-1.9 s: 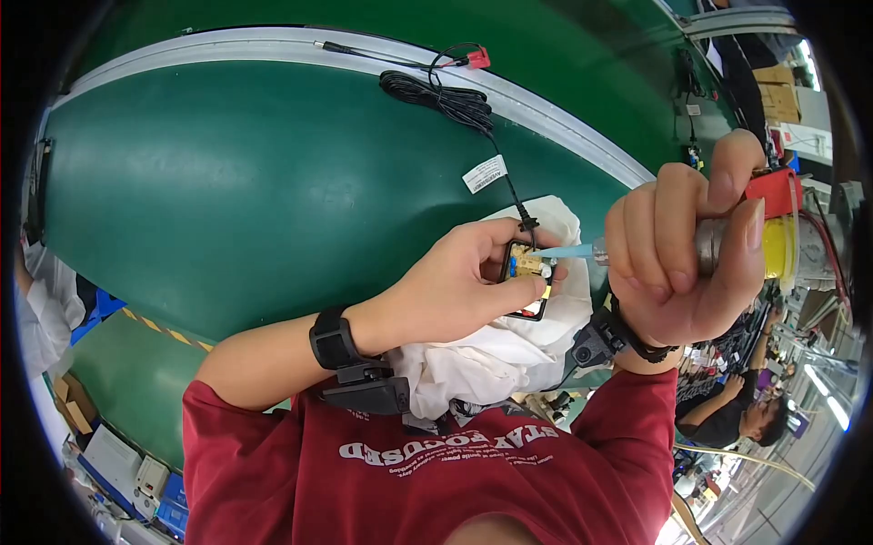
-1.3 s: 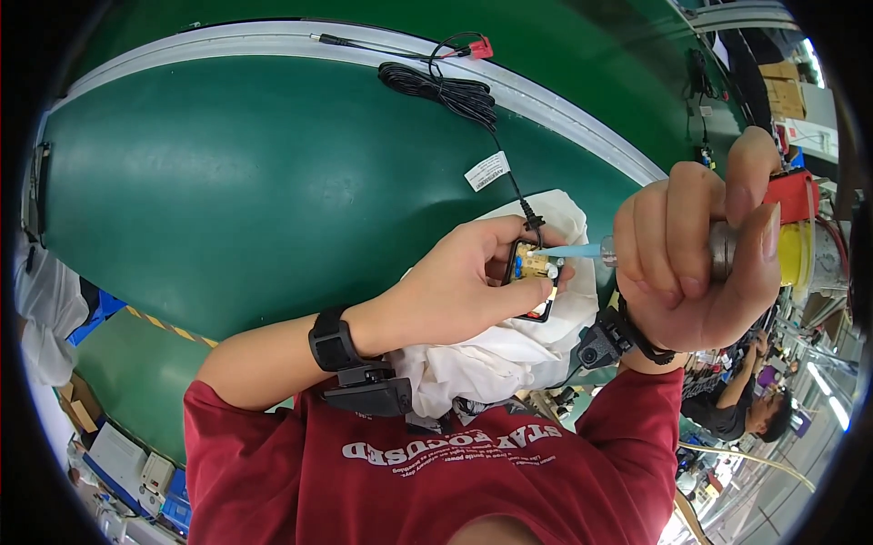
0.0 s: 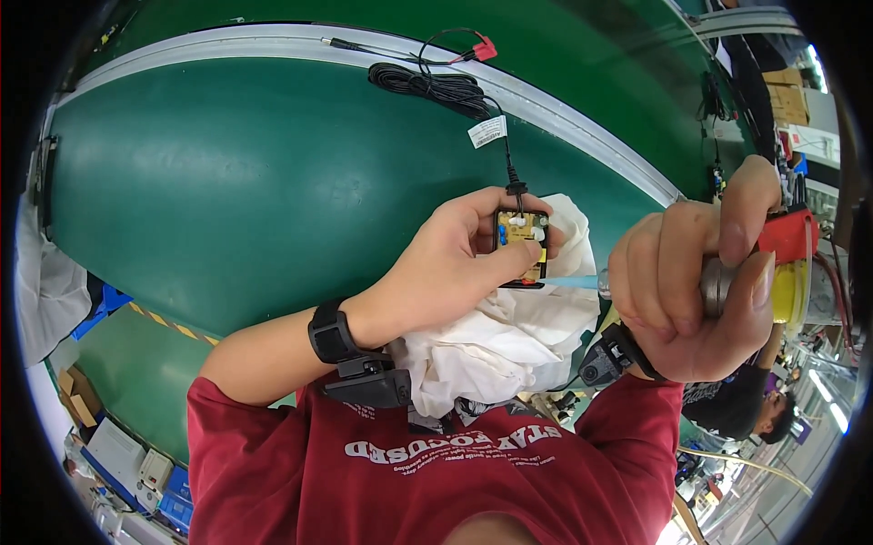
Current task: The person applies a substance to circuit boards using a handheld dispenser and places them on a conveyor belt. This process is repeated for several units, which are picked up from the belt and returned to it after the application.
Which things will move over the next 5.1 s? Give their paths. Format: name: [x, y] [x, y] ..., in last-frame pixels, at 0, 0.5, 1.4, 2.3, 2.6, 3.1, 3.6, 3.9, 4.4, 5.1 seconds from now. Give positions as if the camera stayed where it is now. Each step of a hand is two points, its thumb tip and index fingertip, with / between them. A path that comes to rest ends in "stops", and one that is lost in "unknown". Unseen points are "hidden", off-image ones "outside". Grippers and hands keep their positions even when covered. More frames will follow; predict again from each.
glue dispenser with blue nozzle: [757, 289] [753, 288] [722, 339] [732, 337] [723, 324] [715, 296] [726, 285] [745, 280] [746, 284] [748, 289]
circuit board in black case with cable: [521, 248] [516, 245] [518, 258] [488, 229] [609, 30] [541, 3] [583, 35] stops
left hand: [532, 246]/[546, 213] [527, 243]/[543, 209] [537, 253]/[540, 212] [506, 212]/[502, 186] [617, 14]/[593, 24] [550, 20]/[530, 8] outside [462, 3]/[458, 2] [451, 11]/[449, 9] [477, 23]/[476, 18]
right hand: [781, 271]/[737, 240] [780, 267]/[736, 229] [756, 333]/[710, 266] [768, 304]/[702, 212] [736, 286]/[678, 211] [697, 263]/[660, 212] [716, 245]/[670, 199] [736, 233]/[686, 184] unknown

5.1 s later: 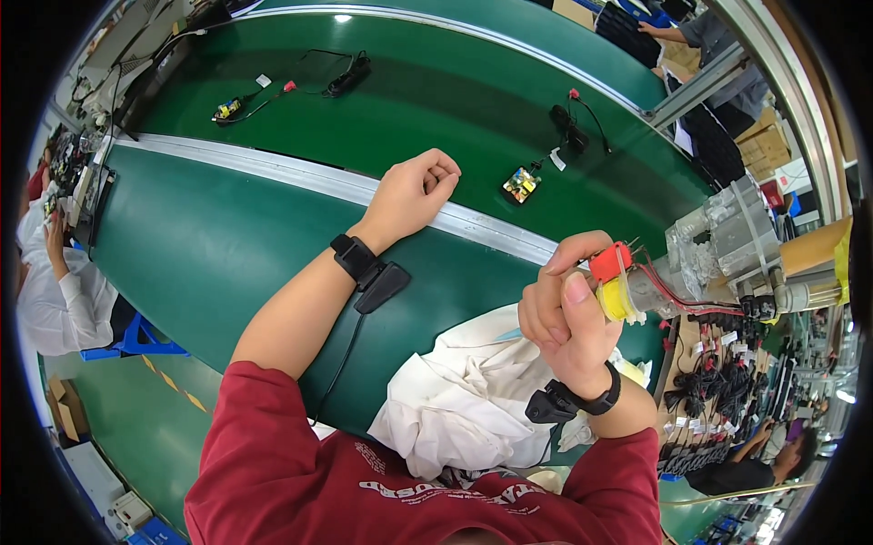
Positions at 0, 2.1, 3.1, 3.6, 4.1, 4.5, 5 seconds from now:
glue dispenser with blue nozzle: [604, 301] hidden [464, 195] [451, 177] [415, 131] [415, 119] [334, 134]
circuit board in black case with cable: [229, 109] [229, 109] [229, 109] [216, 94] [259, 151] [361, 290] [352, 279]
left hand: [452, 180]/[452, 176] [397, 163]/[397, 157] [285, 83]/[285, 80] [229, 105]/[230, 97] [313, 165]/[334, 165] [377, 301]/[397, 286] [366, 286]/[388, 264]

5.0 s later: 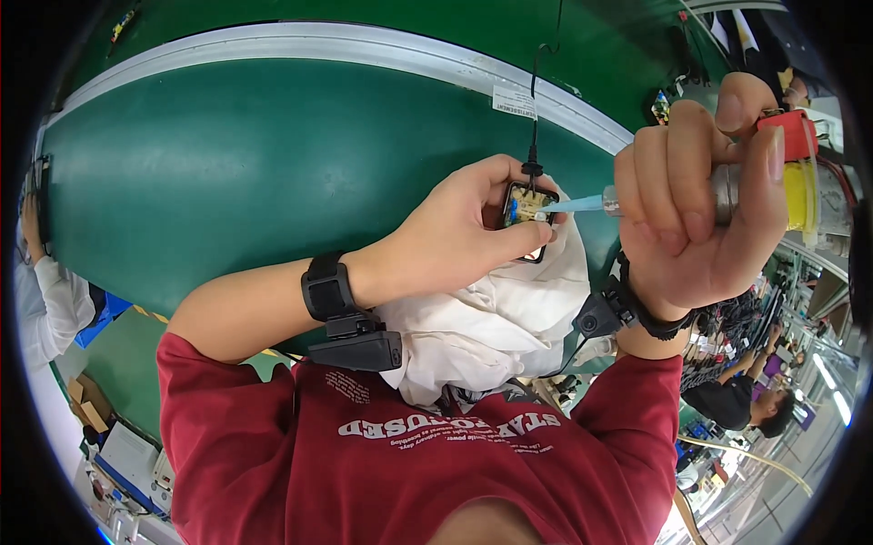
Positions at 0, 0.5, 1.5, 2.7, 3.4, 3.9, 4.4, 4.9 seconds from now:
glue dispenser with blue nozzle: [758, 195] [758, 223] [777, 238] [773, 246] [730, 291] [758, 277] [735, 259] [705, 264]
circuit board in black case with cable: [528, 222] [547, 237] [539, 213] [541, 204] [533, 225] [541, 222] [611, 124] [759, 34]
left hand: [547, 232]/[551, 194] [567, 247]/[567, 216] [556, 220]/[558, 191] [562, 198]/[563, 176] [555, 231]/[540, 191] [561, 224]/[548, 191] [618, 123]/[614, 107] [746, 34]/[733, 16]
right hand: [778, 112]/[703, 76] [797, 185]/[747, 178] [816, 204]/[769, 101] [816, 202]/[732, 77] [773, 275]/[720, 237] [801, 243]/[729, 104] [739, 224]/[677, 143] [690, 236]/[665, 173]

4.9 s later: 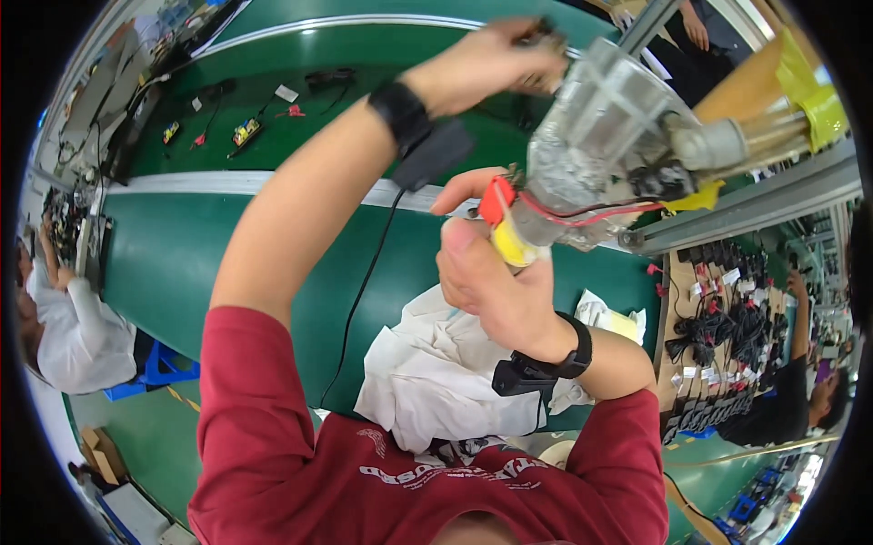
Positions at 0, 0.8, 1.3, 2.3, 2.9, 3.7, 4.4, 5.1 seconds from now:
glue dispenser with blue nozzle: [510, 245] [513, 235] [504, 231] [539, 207] [544, 176] [496, 181] [484, 192] [474, 188]
circuit board in black case with cable: [542, 60] hidden hidden hidden hidden [448, 175] stops
circuit board in black case with cable: [245, 132] [245, 132] [245, 132] [383, 156] [450, 283] [440, 285] [424, 261] [427, 264]
left hand: [558, 66]/[561, 57] [547, 164]/[530, 147] [331, 73]/[332, 69] [408, 136]/[425, 147] [475, 292]/[484, 271] [469, 300]/[478, 279] [457, 265]/[469, 250] [461, 265]/[472, 255]
right hand: [452, 224]/[445, 201] [461, 213]/[445, 200] [451, 206]/[439, 193] [499, 171]/[479, 166] [528, 127]/[498, 138] [505, 133]/[476, 162] [483, 141]/[463, 161] [484, 144]/[433, 130]

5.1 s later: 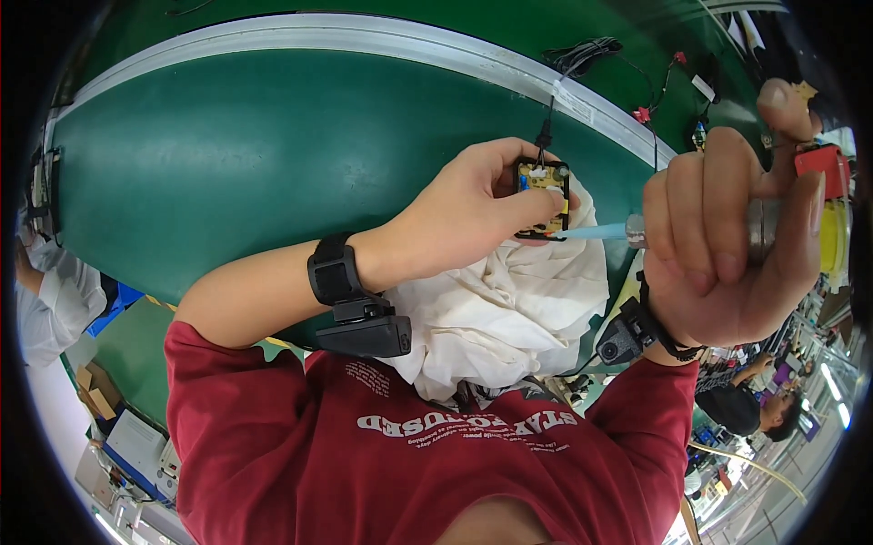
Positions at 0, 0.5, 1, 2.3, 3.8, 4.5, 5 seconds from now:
glue dispenser with blue nozzle: [791, 232] [769, 260] hidden [779, 279] [733, 239] [762, 203] [776, 181]
circuit board in black case with cable: [542, 199] [543, 213] [547, 210] [729, 85] [593, 34] stops
circuit board in black case with cable: [148, 3] [148, 3] [148, 3] [148, 3] outside [484, 107] [509, 218]
left hand: [562, 196]/[565, 177] [567, 213]/[553, 197] [563, 225]/[558, 186] [727, 77]/[702, 74] outside [490, 92]/[497, 87] [527, 219]/[537, 193]
right hand: [826, 186]/[740, 62] [809, 227]/[755, 203] unknown

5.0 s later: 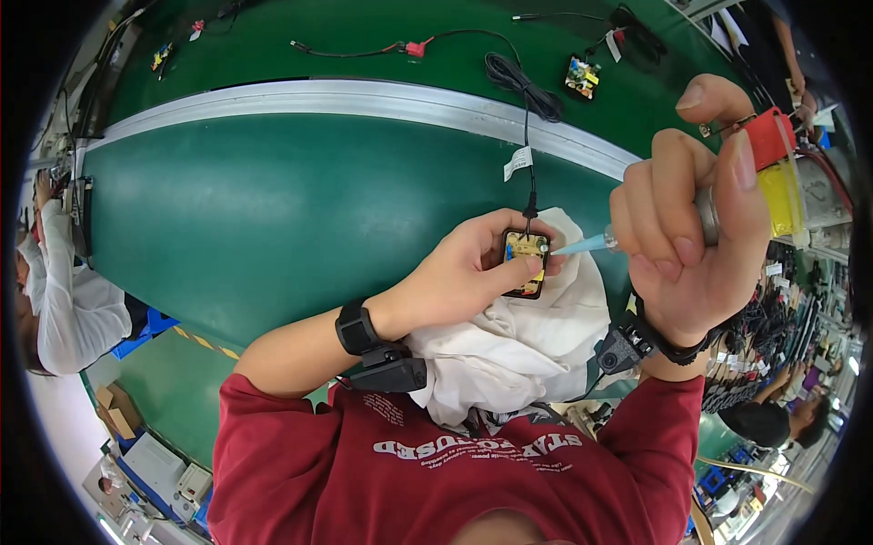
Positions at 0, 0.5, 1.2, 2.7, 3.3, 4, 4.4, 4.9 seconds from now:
glue dispenser with blue nozzle: [745, 210] [723, 208] [686, 206] [704, 264] [711, 285] [694, 316] [729, 298] [714, 284]
circuit board in black case with cable: [524, 263] [528, 270] [516, 275] [512, 248] [516, 263] [528, 268] [525, 266] [613, 128]
left hand: [542, 262]/[551, 236] [545, 269]/[555, 238] [543, 281]/[552, 253] [526, 246]/[544, 217] [541, 259]/[538, 239] [550, 264]/[548, 241] [549, 260]/[547, 238] [631, 120]/[629, 114]
right hand: [748, 119]/[667, 76] [745, 134]/[662, 95] [709, 133]/[661, 151] [737, 214]/[690, 220] [762, 260]/[697, 210] [738, 291]/[681, 253] [773, 258]/[680, 123] [711, 230]/[641, 158]

